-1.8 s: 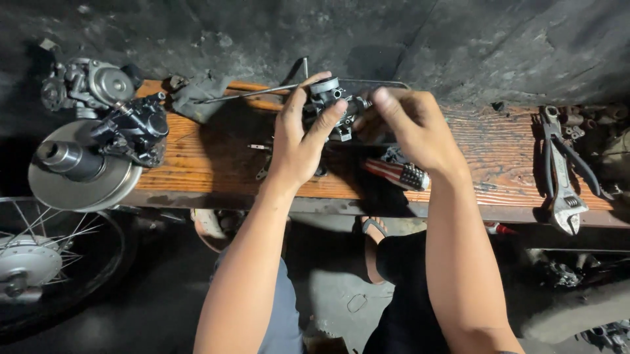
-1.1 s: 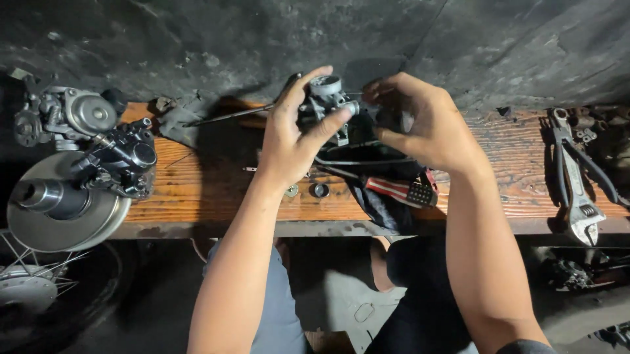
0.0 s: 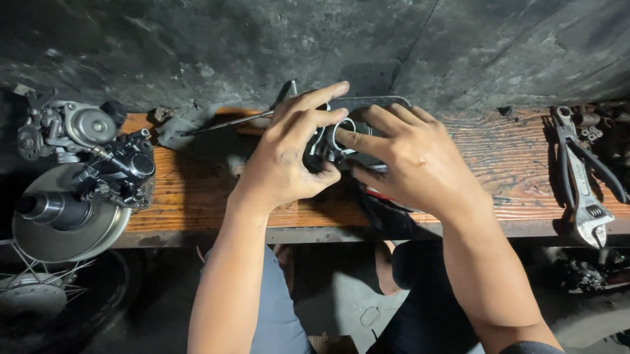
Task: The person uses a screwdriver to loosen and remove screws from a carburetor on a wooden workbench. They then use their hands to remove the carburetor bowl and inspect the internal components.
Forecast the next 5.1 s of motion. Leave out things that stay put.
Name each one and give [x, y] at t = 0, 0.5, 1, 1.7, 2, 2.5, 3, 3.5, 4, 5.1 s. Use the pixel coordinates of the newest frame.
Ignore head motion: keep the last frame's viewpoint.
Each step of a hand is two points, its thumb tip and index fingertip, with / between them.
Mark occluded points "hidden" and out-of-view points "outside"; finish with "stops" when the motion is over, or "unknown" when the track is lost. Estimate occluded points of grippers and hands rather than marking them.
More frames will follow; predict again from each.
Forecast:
silver carburetor body: [333, 138] [327, 131] [325, 119] [322, 109] [322, 108] [321, 109] [322, 109] [319, 106] [319, 104] [312, 105]
left hand: [327, 162]/[342, 116] [328, 151]/[335, 107] [339, 143]/[320, 96] [334, 138]/[330, 115] [336, 134]/[320, 134] [335, 130]/[320, 134] [336, 130]/[323, 133] [336, 125]/[317, 133] [325, 131]/[318, 136] [325, 119]/[311, 129]
right hand: [360, 167]/[340, 131] [356, 163]/[339, 124] [349, 129]/[350, 106] [345, 128]/[352, 98] [353, 128]/[358, 105] [358, 126]/[361, 110] [360, 133]/[361, 108] [400, 97]/[393, 85] [398, 94]/[385, 82] [359, 118]/[378, 77]

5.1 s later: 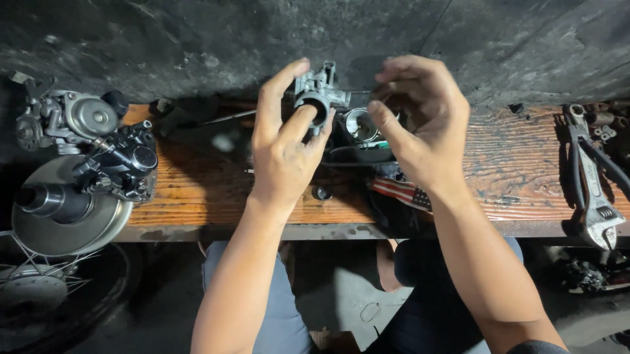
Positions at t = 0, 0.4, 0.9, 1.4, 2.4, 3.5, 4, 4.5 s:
silver carburetor body: [319, 94] [330, 93] [363, 101] [376, 87] [352, 111] [348, 115] [388, 78] [387, 82]
left hand: [331, 110]/[317, 121] [329, 113]/[324, 121] [333, 129]/[316, 62] [278, 107]/[266, 54] [312, 103]/[319, 78] [309, 98]/[314, 77] [360, 124]/[347, 109] [360, 125]/[360, 116]
right hand: [368, 110]/[390, 65] [357, 124]/[369, 84] [354, 140]/[366, 68] [356, 125]/[380, 57] [344, 143]/[368, 81] [343, 146]/[359, 83] [416, 79]/[387, 76] [398, 94]/[388, 69]

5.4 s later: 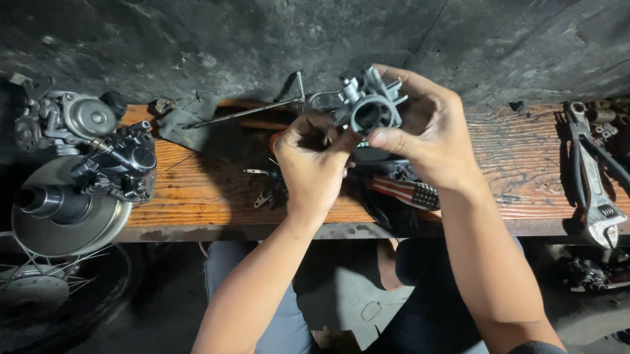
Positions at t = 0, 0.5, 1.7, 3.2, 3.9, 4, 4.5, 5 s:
silver carburetor body: [372, 101] [386, 96] [361, 100] [365, 120] [375, 119] [360, 113] [314, 111] [319, 122]
left hand: [358, 132]/[337, 137] [368, 137]/[376, 113] [343, 126]/[353, 111] [385, 140]/[341, 89] [401, 166]/[375, 88] [393, 157]/[346, 78] [344, 133]/[292, 83] [357, 153]/[298, 99]
right hand: [369, 144]/[374, 73] [380, 142]/[397, 64] [369, 115]/[376, 81] [370, 148]/[370, 129] [383, 158]/[382, 128] [381, 155]/[383, 128] [374, 146]/[373, 126] [371, 142]/[381, 119]

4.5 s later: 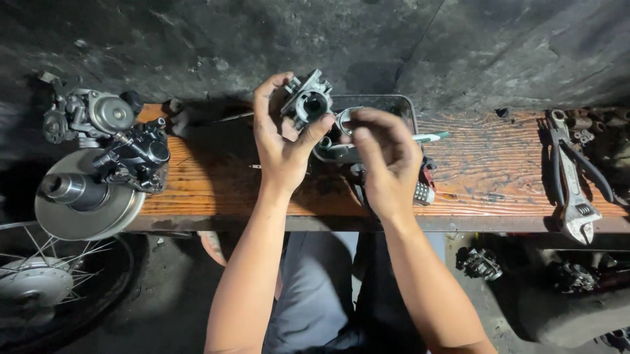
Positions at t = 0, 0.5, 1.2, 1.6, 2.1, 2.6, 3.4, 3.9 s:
silver carburetor body: [308, 100] [313, 110] [337, 125] [343, 136] [343, 127] [339, 127] [331, 127] [325, 127]
left hand: [333, 119]/[290, 77] [345, 135]/[295, 90] [364, 146]/[313, 119] [365, 158]/[324, 143] [353, 151]/[333, 152] [355, 154]/[344, 144] [358, 149]/[335, 138] [353, 146]/[332, 136]
right hand: [360, 130]/[359, 114] [358, 128]/[366, 109] [360, 134]/[386, 117] [359, 143]/[369, 122] [354, 143]/[366, 128] [354, 148]/[367, 128] [386, 156]/[386, 135] [375, 164]/[383, 134]

